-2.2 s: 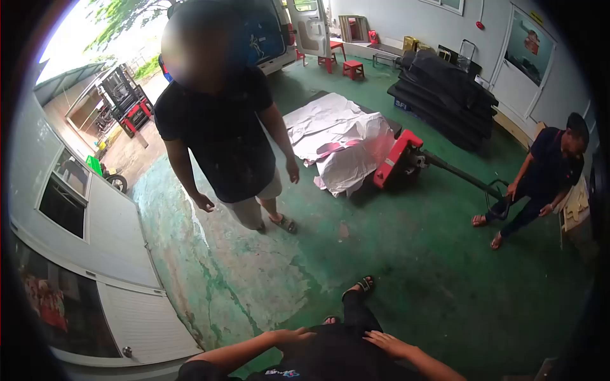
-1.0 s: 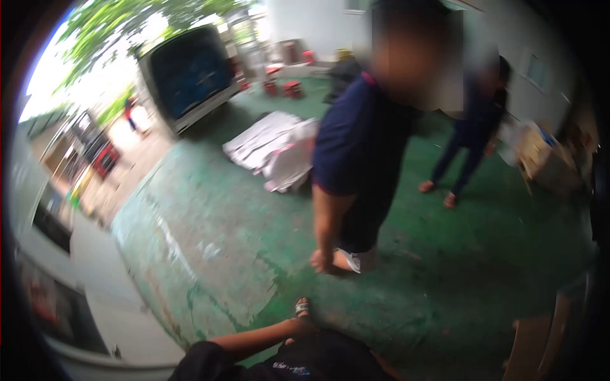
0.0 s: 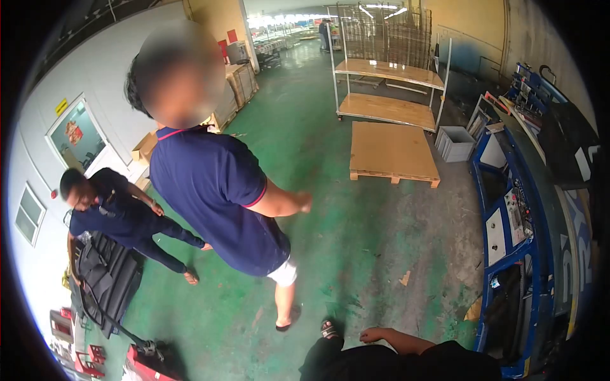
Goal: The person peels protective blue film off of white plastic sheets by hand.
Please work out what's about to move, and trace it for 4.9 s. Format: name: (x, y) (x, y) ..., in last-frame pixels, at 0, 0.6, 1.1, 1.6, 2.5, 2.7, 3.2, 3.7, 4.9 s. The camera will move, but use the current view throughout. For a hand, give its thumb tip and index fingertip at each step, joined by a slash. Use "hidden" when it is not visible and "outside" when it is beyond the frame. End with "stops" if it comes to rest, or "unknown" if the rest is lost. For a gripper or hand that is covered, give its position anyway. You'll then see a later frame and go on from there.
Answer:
left hand: (291, 376)/(295, 378) (269, 212)/(272, 215) (251, 230)/(254, 234) (233, 133)/(235, 136) (237, 103)/(237, 104) (243, 89)/(241, 90) (256, 77)/(255, 77) (264, 70)/(264, 70) (292, 52)/(291, 53)
right hand: (358, 337)/(358, 338) (369, 277)/(367, 281) (329, 167)/(331, 169) (289, 142)/(290, 144) (272, 87)/(273, 89) (272, 84)/(272, 86) (281, 78)/(281, 80) (286, 65)/(286, 66) (306, 53)/(306, 55)

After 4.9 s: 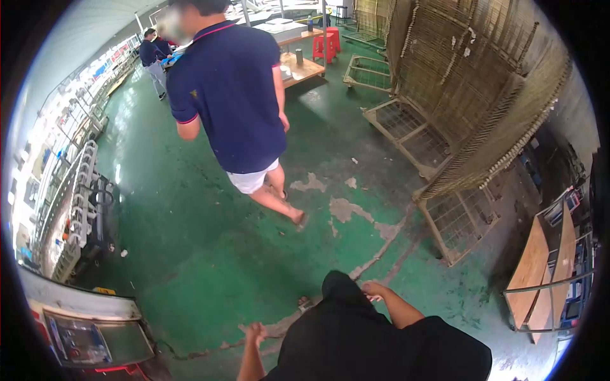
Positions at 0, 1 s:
left hand: (258, 321)/(262, 323) (249, 131)/(251, 133)
right hand: (360, 291)/(361, 293) (314, 96)/(312, 99)

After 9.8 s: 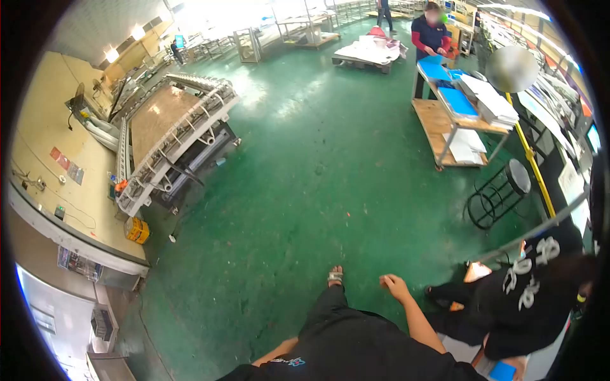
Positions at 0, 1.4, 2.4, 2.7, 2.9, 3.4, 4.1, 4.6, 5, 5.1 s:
left hand: (301, 343)/(301, 344) (461, 173)/(457, 175) (504, 182)/(500, 184) (505, 175)/(501, 175) (508, 175)/(504, 174) (509, 185)/(506, 186) (507, 183)/(504, 184) (510, 182)/(506, 182) (511, 186)/(507, 187) (510, 187)/(506, 188)
right hand: (387, 279)/(383, 282) (454, 252)/(450, 251) (475, 224)/(469, 226) (477, 225)/(472, 227) (476, 225)/(471, 227) (473, 227)/(469, 229) (476, 227)/(472, 230) stops

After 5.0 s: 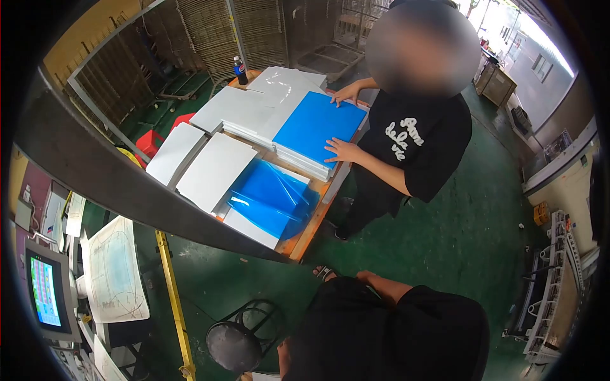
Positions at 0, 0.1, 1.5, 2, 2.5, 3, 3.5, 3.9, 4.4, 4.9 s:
left hand: (286, 335)/(291, 336) (286, 335)/(291, 334) (286, 344)/(291, 341) (338, 369)/(338, 364) outside outside outside outside stops
right hand: (353, 283)/(356, 282) (353, 283)/(355, 282) (331, 263)/(332, 262) (308, 288)/(311, 289) (288, 363)/(288, 360) outside outside outside outside outside

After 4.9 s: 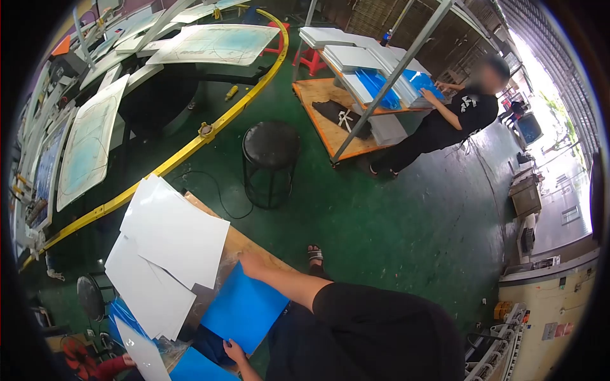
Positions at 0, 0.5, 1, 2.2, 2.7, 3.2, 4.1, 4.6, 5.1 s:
plastic sheet covered in blue film: (245, 309) (245, 307) (246, 308) (364, 265) (448, 217) (487, 198) (492, 153) (482, 114) (459, 80)
left hand: (228, 337)/(222, 339) (223, 336)/(221, 336) (212, 338)/(223, 335) (316, 285)/(318, 283) (421, 190)/(416, 199) (474, 168)/(470, 177) (485, 134)/(481, 139) (478, 100)/(480, 104) (460, 81)/(458, 81)
right hand: (243, 262)/(242, 259) (243, 261)/(245, 259) (232, 263)/(235, 264) (399, 213)/(394, 214) (483, 212)/(480, 205) (511, 208)/(507, 205) (509, 157)/(505, 157) (496, 117)/(492, 117) (461, 69)/(458, 69)

